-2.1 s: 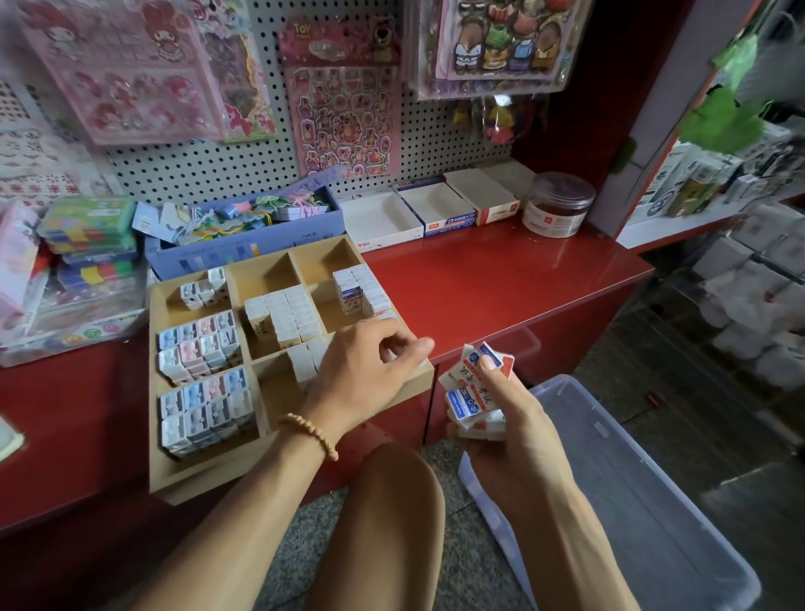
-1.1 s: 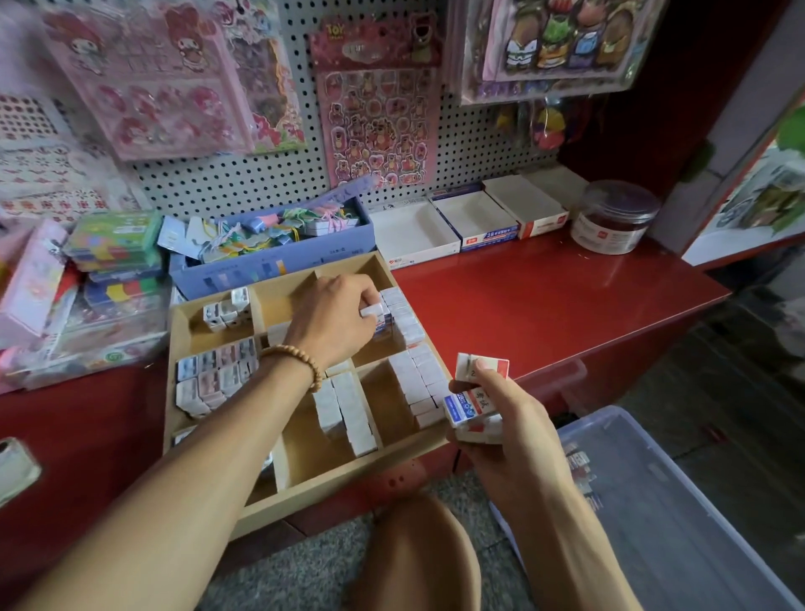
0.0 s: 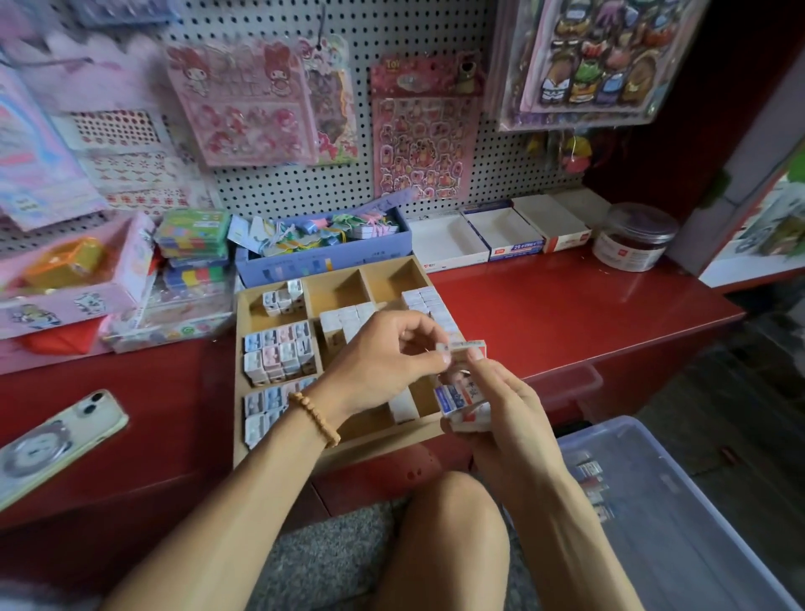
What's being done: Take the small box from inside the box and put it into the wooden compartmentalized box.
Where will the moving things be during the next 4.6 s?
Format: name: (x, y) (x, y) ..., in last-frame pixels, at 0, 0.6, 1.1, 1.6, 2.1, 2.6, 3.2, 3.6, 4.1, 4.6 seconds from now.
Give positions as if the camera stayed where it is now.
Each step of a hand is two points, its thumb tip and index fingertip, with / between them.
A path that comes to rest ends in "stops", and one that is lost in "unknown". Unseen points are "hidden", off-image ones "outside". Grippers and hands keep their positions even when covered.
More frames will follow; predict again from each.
small red-and-white box: (463, 352) (420, 365) (420, 351) (418, 355) (416, 358) (416, 358) (416, 358) (416, 358) (416, 358) hidden
small blue-and-white box: (455, 396) (524, 409) (518, 405) (488, 379) (414, 313) (424, 315) hidden hidden hidden hidden
small blue-and-white box: hidden hidden (555, 419) (534, 394) (520, 383) (528, 373) (499, 357) (421, 302) (421, 320) hidden
small red-and-white box: (472, 417) (541, 442) (529, 441) (508, 422) (516, 416) (528, 409) (505, 401) (510, 396) (494, 370) (492, 368)
small white box: hidden hidden hidden hidden hidden (547, 424) (540, 415) (536, 409) (531, 402) (528, 404)
left hand: (448, 357)/(448, 353) (427, 360)/(433, 354) (423, 348)/(427, 343) (497, 384)/(493, 371) (413, 308)/(419, 300) (421, 318)/(431, 310) (486, 361)/(486, 353) (416, 301)/(417, 297) (424, 322)/(426, 314) (455, 310)/(449, 322)
right hand: (465, 349)/(441, 364) (523, 407)/(529, 403) (524, 402)/(525, 393) (510, 368)/(500, 360) (509, 387)/(500, 379) (520, 373)/(516, 370) (492, 360)/(489, 360) (517, 364)/(505, 369) (506, 361)/(500, 361) (495, 369)/(492, 365)

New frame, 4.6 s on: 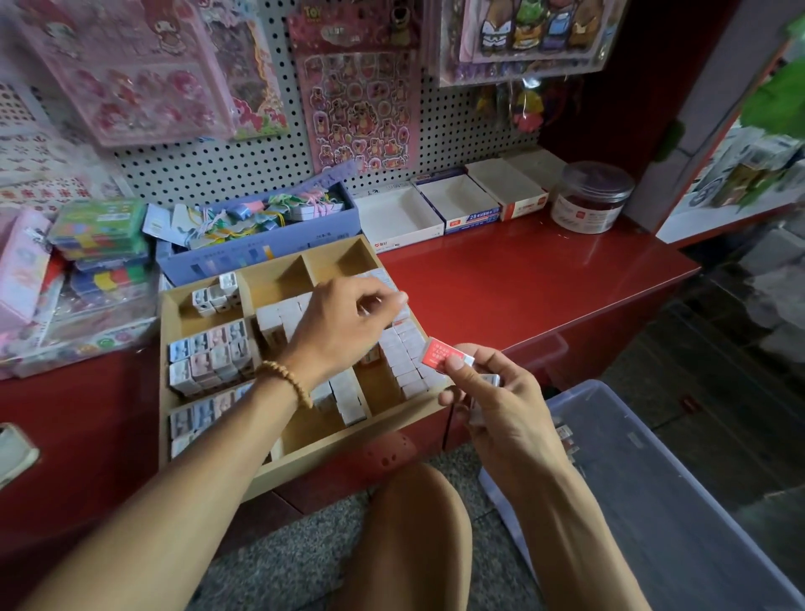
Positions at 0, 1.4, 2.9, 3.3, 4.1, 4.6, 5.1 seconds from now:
small red-and-white box: (444, 357) (372, 350) stops
small white box: (483, 393) (457, 380) (323, 399) hidden hidden hidden hidden
left hand: (401, 295)/(397, 308) (378, 349)/(381, 337) (330, 403)/(331, 388) (362, 401)/(361, 390) (601, 560)/(605, 532) (553, 495)/(554, 481) (549, 488)/(539, 482)
right hand: (445, 359)/(444, 353) (460, 388)/(457, 376) (479, 417)/(476, 400) (505, 434)/(501, 417) (675, 557)/(667, 545) (600, 507)/(595, 502) (568, 432)/(568, 462)

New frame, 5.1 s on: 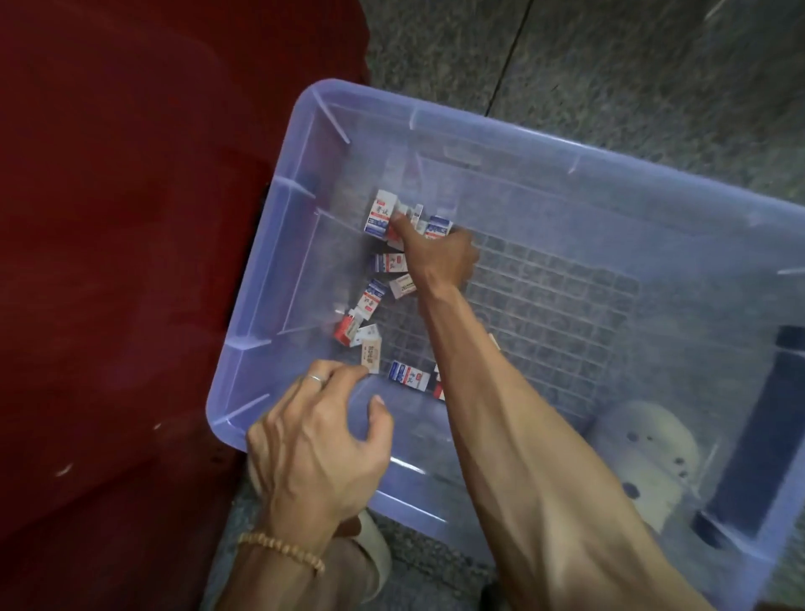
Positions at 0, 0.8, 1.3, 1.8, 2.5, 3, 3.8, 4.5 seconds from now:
small red-and-white box: (400, 222) (396, 212) (403, 213) (364, 255) (343, 401) hidden hidden hidden
small blue-and-white box: (436, 229) hidden hidden (423, 238) (458, 381) hidden hidden hidden
small blue-and-white box: (380, 214) (378, 212) (379, 213) (393, 245) (398, 427) hidden hidden hidden
small white box with red and blue print: hidden hidden hidden (421, 327) (457, 476) hidden hidden hidden
left hand: (377, 397)/(367, 379) (376, 398)/(366, 384) (374, 398)/(366, 386) (371, 397)/(361, 384) (377, 434)/(362, 365) unknown
right hand: (388, 207)/(426, 234) (371, 224)/(383, 226) (373, 225)/(381, 226) (383, 258)/(401, 271) (388, 438)/(407, 427) unknown

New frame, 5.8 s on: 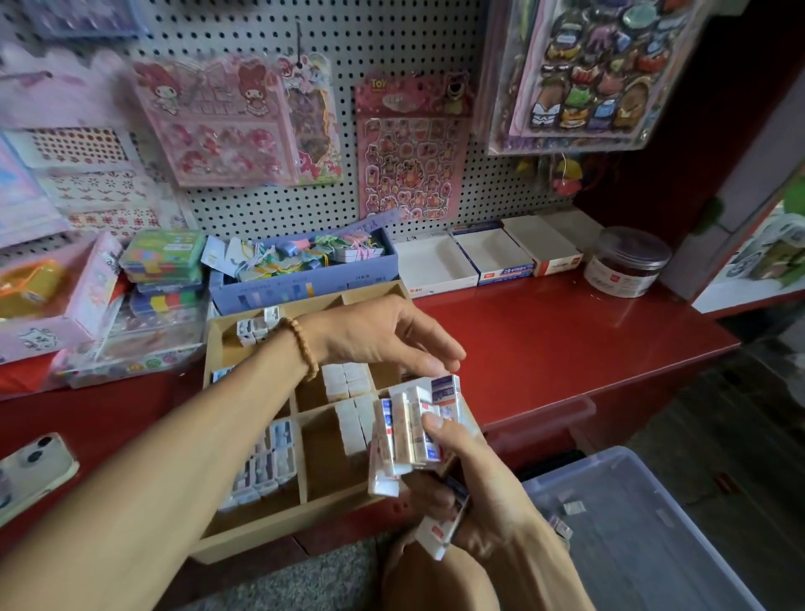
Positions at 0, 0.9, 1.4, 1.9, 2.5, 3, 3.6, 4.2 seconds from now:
small blue-and-white box: (445, 398) (405, 359) (413, 360) hidden hidden hidden hidden hidden
small blue-and-white box: (386, 435) (478, 398) (475, 398) (455, 399) (423, 362) (416, 359) hidden hidden
small blue-and-white box: (380, 474) (458, 429) (459, 434) (443, 435) (441, 430) (470, 432) (467, 428) (438, 412)
small beige-and-white box: (402, 430) (494, 399) (492, 401) (474, 399) (465, 404) (489, 403) (487, 402) (459, 409)
small beige-and-white box: (416, 427) (506, 403) (506, 403) (486, 402) (477, 407) (501, 408) (498, 407) (472, 413)
small blue-and-white box: (430, 428) (515, 403) (514, 407) (496, 405) (488, 412) (515, 411) (511, 410) (486, 412)
small white box with red and blue print: (440, 527) (488, 499) (493, 501) (477, 501) (458, 501) (488, 502) (485, 502) (459, 515)
left hand: (438, 368)/(460, 354) (403, 352)/(409, 347) (417, 362)/(415, 356) (433, 345)/(432, 358) (420, 355)/(423, 337) (416, 360)/(419, 351) (422, 346)/(420, 355) (423, 402)/(441, 398)
right hand: (421, 427)/(397, 442) (509, 395)/(465, 399) (504, 390)/(474, 398) (486, 392)/(462, 402) (477, 396)/(455, 400) (510, 402)/(490, 401) (504, 397)/(482, 403) (474, 404)/(471, 415)

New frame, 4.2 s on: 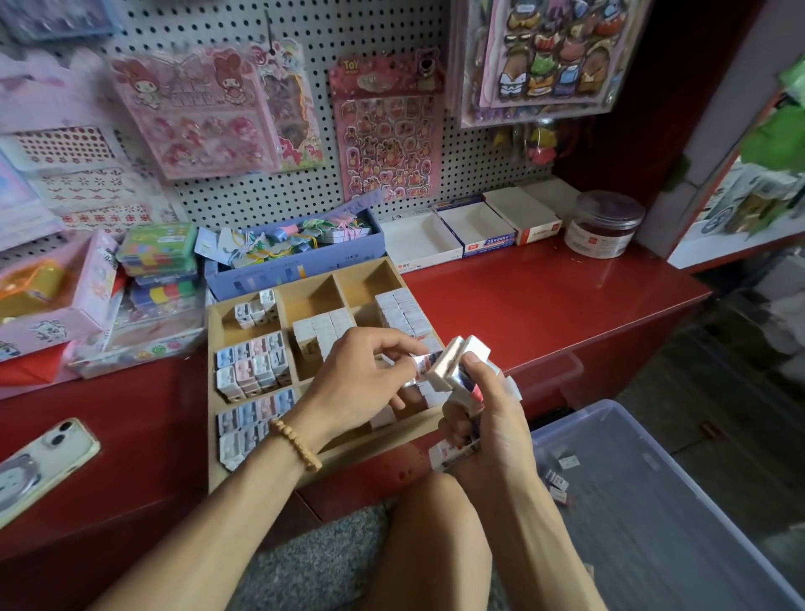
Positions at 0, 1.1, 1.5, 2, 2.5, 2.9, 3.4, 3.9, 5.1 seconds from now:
small blue-and-white box: (425, 365) (372, 312) stops
small beige-and-white box: (444, 363) (442, 346) (427, 356) (410, 359) (415, 351) (384, 374) (357, 412) (356, 415) hidden
small beige-and-white box: (457, 365) (450, 347) (445, 352) (438, 357) (430, 364) (437, 354) (432, 370) (420, 374) (307, 342)
small blue-and-white box: (469, 363) (461, 339) (446, 347) (446, 369) (442, 372) (450, 384) (447, 401) (438, 404) (407, 401)
small red-and-white box: hidden hidden hidden (469, 377) (470, 377) (478, 389) (477, 406) (469, 406) (436, 407)
small beige-and-white box: hidden hidden hidden (497, 379) (499, 381) (504, 394) (502, 412) (496, 413) (464, 410)
small white box with red and blue print: (449, 454) (455, 422) (448, 439) (454, 465) (464, 472) (467, 474) (464, 498) (458, 501) (423, 486)
left hand: (411, 358)/(427, 353) (370, 296)/(371, 281) (429, 363)/(437, 329) (396, 345)/(420, 340) (414, 348)/(417, 329) (379, 370)/(384, 343) (359, 421)/(366, 401) (359, 420)/(357, 404) (305, 347)/(309, 337)
right hand: (457, 356)/(456, 367) (457, 329)/(454, 340) (442, 337)/(445, 357) (438, 360)/(438, 364) (440, 366)/(455, 389) (444, 378)/(460, 392) (443, 396)/(458, 409) (435, 400)/(444, 406) (408, 389)/(416, 398)

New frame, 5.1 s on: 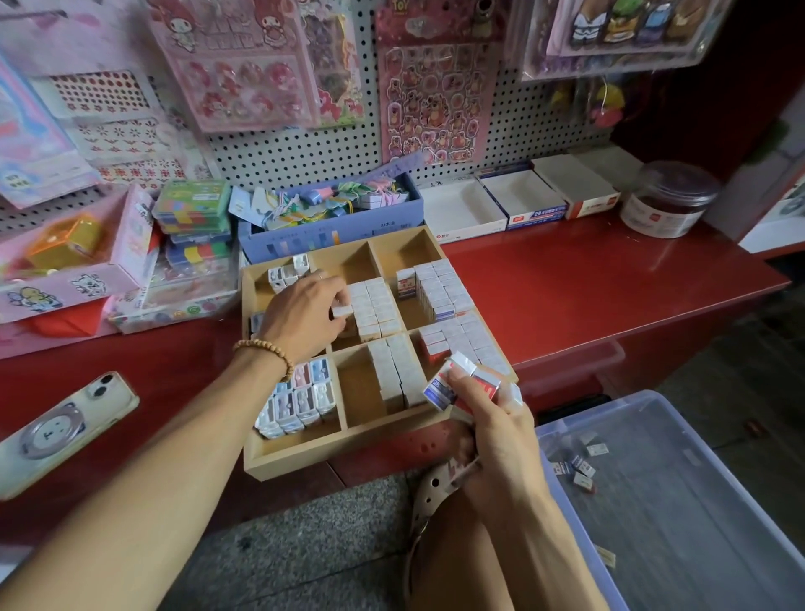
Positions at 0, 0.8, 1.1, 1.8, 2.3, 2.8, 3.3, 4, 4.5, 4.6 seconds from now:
small blue-and-white box: (449, 380) (419, 334) (408, 275) hidden hidden hidden hidden hidden hidden hidden
small red-and-white box: (481, 389) (471, 369) (493, 345) (474, 337) (443, 338) (443, 352) hidden hidden hidden hidden
small beige-and-white box: (511, 396) (513, 353) (527, 353) (511, 353) (535, 374) (563, 378) (518, 382) (405, 326) (332, 319) (339, 316)
small white box: hidden hidden (478, 370) (485, 374) (504, 382) (526, 380) (495, 384) (482, 379) (437, 367) (438, 359)
small white box with red and blue print: (463, 470) (469, 446) (479, 440) (499, 439) (511, 470) (523, 472) (517, 479) (500, 483) (467, 474) (466, 470)
left hand: (339, 317)/(344, 306) (424, 342)/(427, 319) (413, 279)/(410, 267) (445, 273)/(446, 275) (444, 330)/(450, 319) (447, 357)/(444, 347) (488, 348)/(483, 349) (391, 321)/(389, 308) (330, 321)/(339, 315) (339, 315)/(346, 312)
right hand: (450, 368)/(458, 378) (466, 342)/(452, 357) (482, 339)/(456, 355) (471, 336)/(464, 359) (492, 392)/(489, 352) (509, 385)/(512, 367) (479, 389)/(470, 403) (472, 375)/(467, 381) (434, 361)/(440, 378) (436, 360)/(440, 376)

